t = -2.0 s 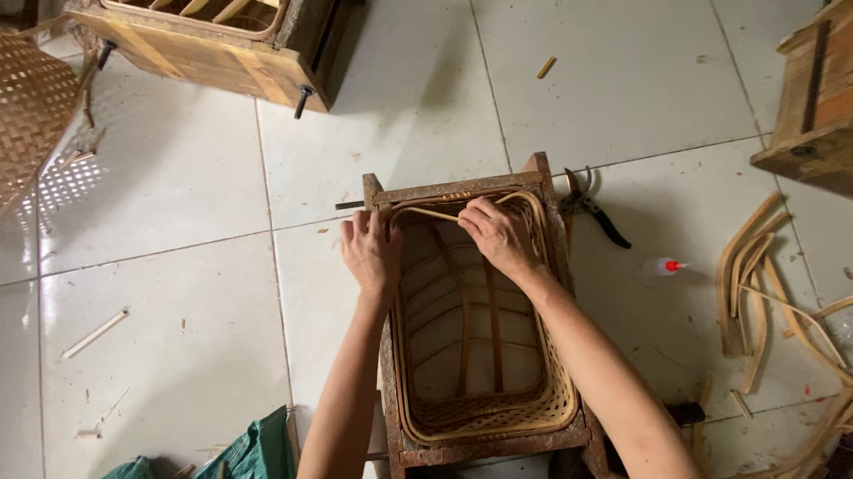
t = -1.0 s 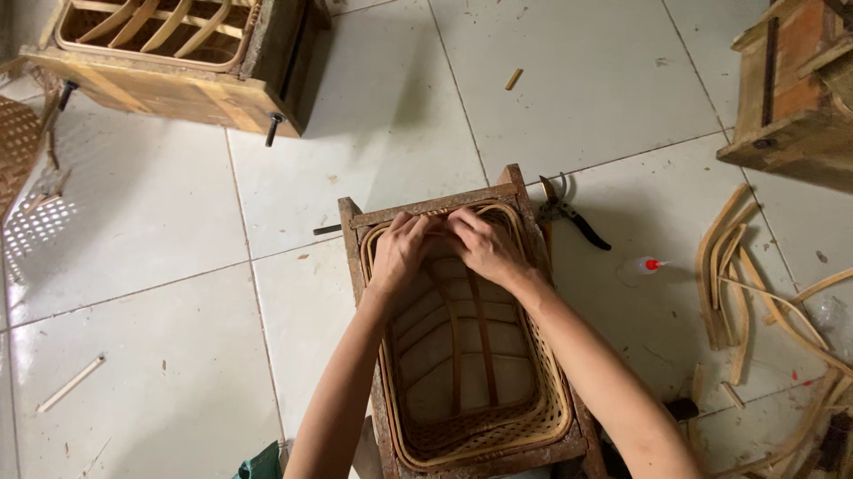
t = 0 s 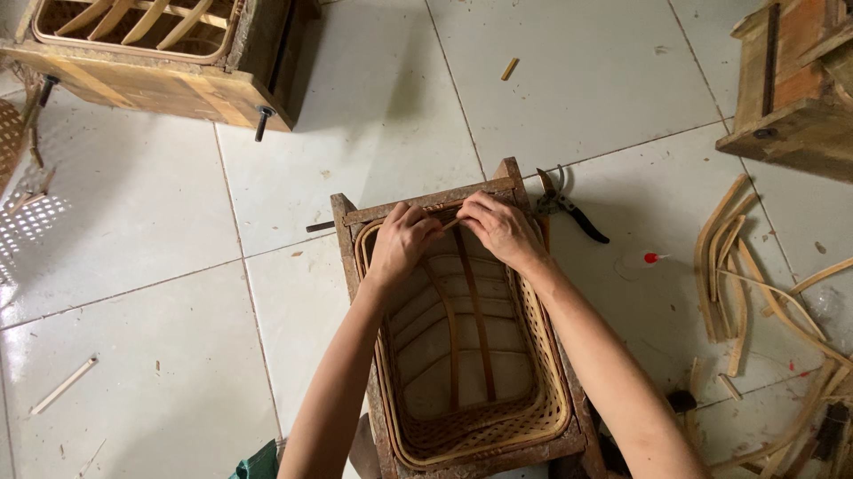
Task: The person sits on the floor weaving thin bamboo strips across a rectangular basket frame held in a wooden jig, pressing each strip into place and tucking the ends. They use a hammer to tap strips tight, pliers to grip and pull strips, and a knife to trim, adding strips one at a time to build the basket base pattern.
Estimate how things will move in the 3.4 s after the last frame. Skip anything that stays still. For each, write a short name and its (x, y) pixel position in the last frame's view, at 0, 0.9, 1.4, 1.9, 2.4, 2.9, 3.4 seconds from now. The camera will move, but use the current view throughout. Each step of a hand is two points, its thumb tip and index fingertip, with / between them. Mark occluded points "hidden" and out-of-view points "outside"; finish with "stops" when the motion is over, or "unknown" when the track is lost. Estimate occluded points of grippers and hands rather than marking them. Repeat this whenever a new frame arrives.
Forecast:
left hand: (441, 232)/(437, 225) (442, 228)/(437, 221) (444, 224)/(438, 216) (443, 224)/(436, 217) (438, 228)/(434, 221) (441, 225)/(437, 205) (439, 218)/(435, 208)
right hand: (464, 222)/(463, 217) (489, 224)/(490, 216) (384, 361)/(411, 364) (391, 363)/(403, 367) (527, 300)/(505, 287) (538, 300)/(523, 280) (534, 305)/(519, 285)

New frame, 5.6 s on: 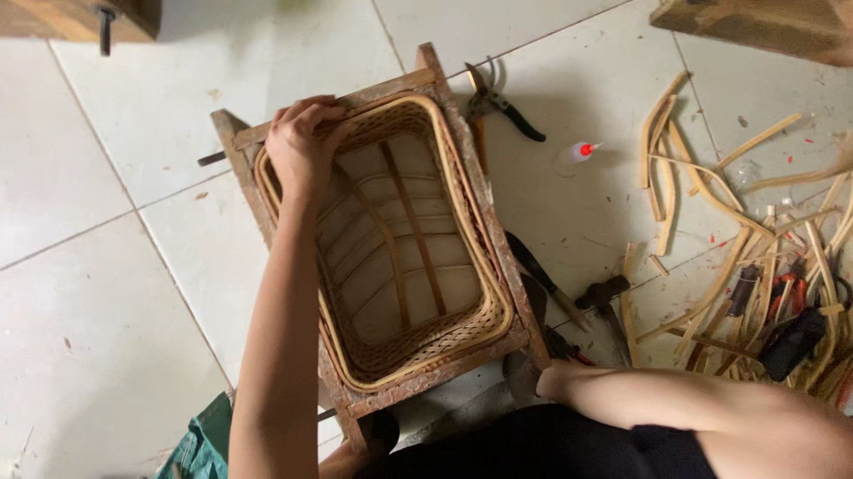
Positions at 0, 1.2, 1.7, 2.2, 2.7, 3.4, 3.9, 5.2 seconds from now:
curved bamboo strip: hidden hidden hidden hidden hidden (659, 192) (659, 192) (439, 184)
left hand: (346, 126)/(336, 112) (351, 126)/(341, 112) (350, 124)/(341, 109) (352, 123)/(342, 111) (349, 123)/(339, 111) (456, 239)/(446, 181) (337, 152)/(323, 119) (310, 119)/(309, 115)
right hand: outside/(808, 16) (400, 96)/(390, 116) (402, 155)/(399, 129) (398, 163)/(388, 127) (404, 167)/(387, 136) (666, 205)/(681, 198) (689, 189)/(711, 173) (301, 4)/(320, 44)

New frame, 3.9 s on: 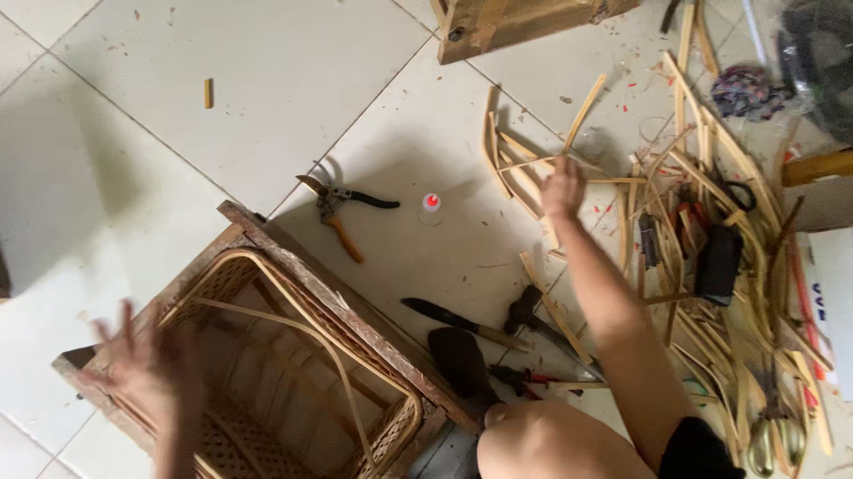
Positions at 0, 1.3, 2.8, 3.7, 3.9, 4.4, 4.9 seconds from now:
curved bamboo strip: (536, 180) (218, 347) (300, 352) (277, 389) stops
left hand: (190, 314)/(158, 296) (148, 300)/(146, 297) (148, 310)/(145, 300) (146, 313)/(147, 295) (159, 349)/(155, 295) (157, 347)/(110, 322) (167, 369)/(145, 328)
right hand: (549, 169)/(557, 148) outside/(49, 283) (235, 313)/(217, 275) (265, 306)/(230, 282) (385, 249)/(372, 230) (531, 285)/(527, 275) (525, 411)/(526, 390)

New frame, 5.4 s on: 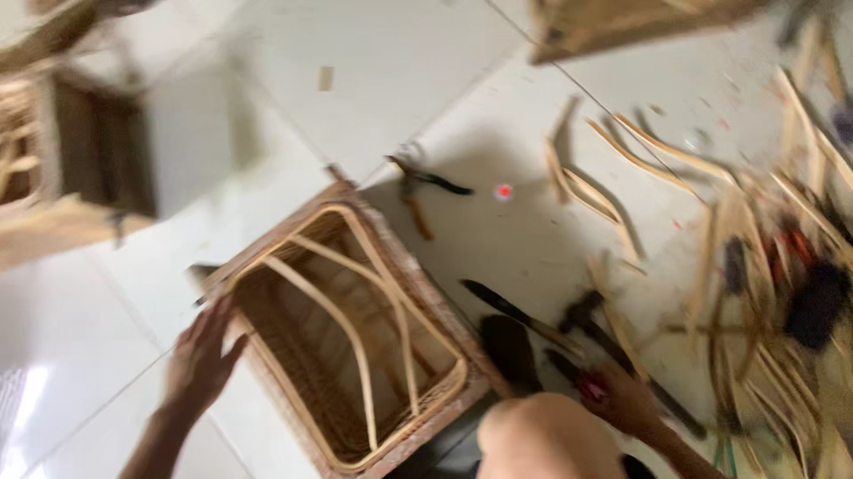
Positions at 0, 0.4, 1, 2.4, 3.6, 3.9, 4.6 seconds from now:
red-handled pliers: (581, 379) (521, 286) (342, 261) (341, 253) (355, 248) (488, 227) (520, 241)
dark-headed hammer: (620, 357) (620, 357) (620, 357) (620, 357) (620, 357) (620, 357) (612, 339)
left hand: (247, 337)/(228, 294) (259, 298)/(247, 255) (254, 293)/(255, 243) (263, 287)/(259, 240) (255, 293)/(248, 247) (246, 314)/(222, 298) (274, 370)/(270, 354)
right hand: (580, 397)/(582, 390) (532, 293)/(510, 284) (360, 278)/(372, 268) (355, 269)/(377, 249) (371, 255)/(373, 246) (502, 239)/(504, 219) (596, 336)/(606, 309)

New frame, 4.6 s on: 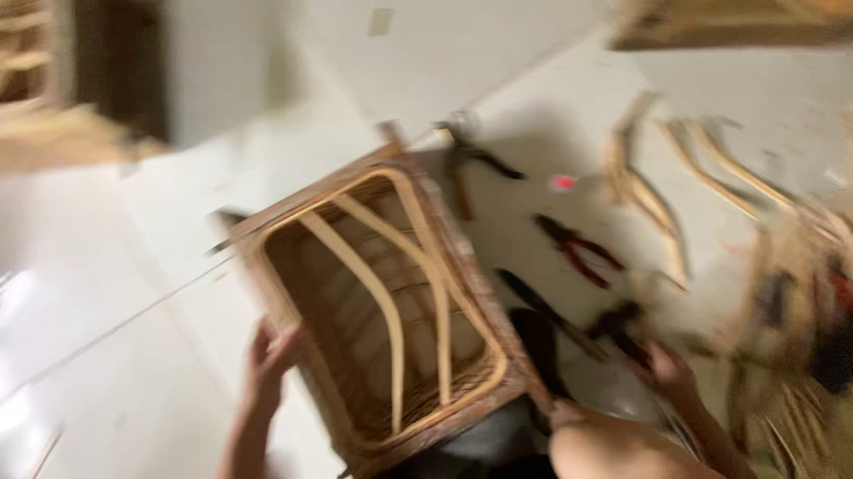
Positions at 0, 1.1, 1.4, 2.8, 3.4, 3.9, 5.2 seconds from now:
dark-headed hammer: (640, 357) (328, 246) (252, 218) (334, 170) (403, 190) (502, 299) (351, 457)
left hand: (288, 334)/(283, 316) (293, 254)/(264, 220) (284, 255)/(269, 219) (280, 245)/(287, 197) (270, 252)/(285, 198) (352, 420)/(310, 364) (340, 391)/(318, 357)
right hand: (618, 348)/(631, 323) (426, 240)/(432, 244) (340, 214)/(342, 203) (417, 173)/(427, 178) (471, 194)/(484, 200) (556, 300)/(555, 294) (467, 389)/(453, 382)

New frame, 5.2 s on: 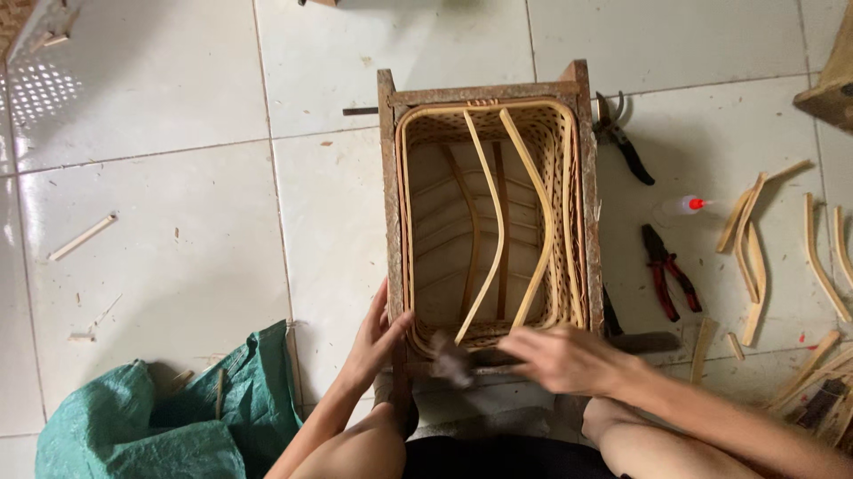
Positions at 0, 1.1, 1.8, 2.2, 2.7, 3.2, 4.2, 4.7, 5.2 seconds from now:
wooden jig with woven basket: (489, 229) (489, 229) (492, 238) (461, 203) (455, 193) (479, 202) (469, 205) stops
dark-headed hammer: (513, 354) (735, 384) (776, 363) stops
dark-bladed knife: (612, 319) (612, 319) (612, 319) (612, 319) (612, 319) (619, 316) (675, 339) (705, 313) (667, 349)
left hand: (409, 307)/(390, 269) (374, 242)/(396, 210) (380, 231)/(416, 211) (360, 251)/(386, 207) (427, 301)/(412, 271) (503, 293)/(495, 273) (500, 299)/(500, 279) (503, 299)/(506, 278) (501, 295)/(506, 274)
right hand: (520, 360)/(510, 348) (660, 385)/(679, 372) (589, 378)/(590, 355) (604, 315)/(613, 303) (635, 221)/(648, 196) (601, 298)/(615, 285) (618, 322)/(606, 293) (559, 305)/(547, 282) (553, 326)/(544, 283)

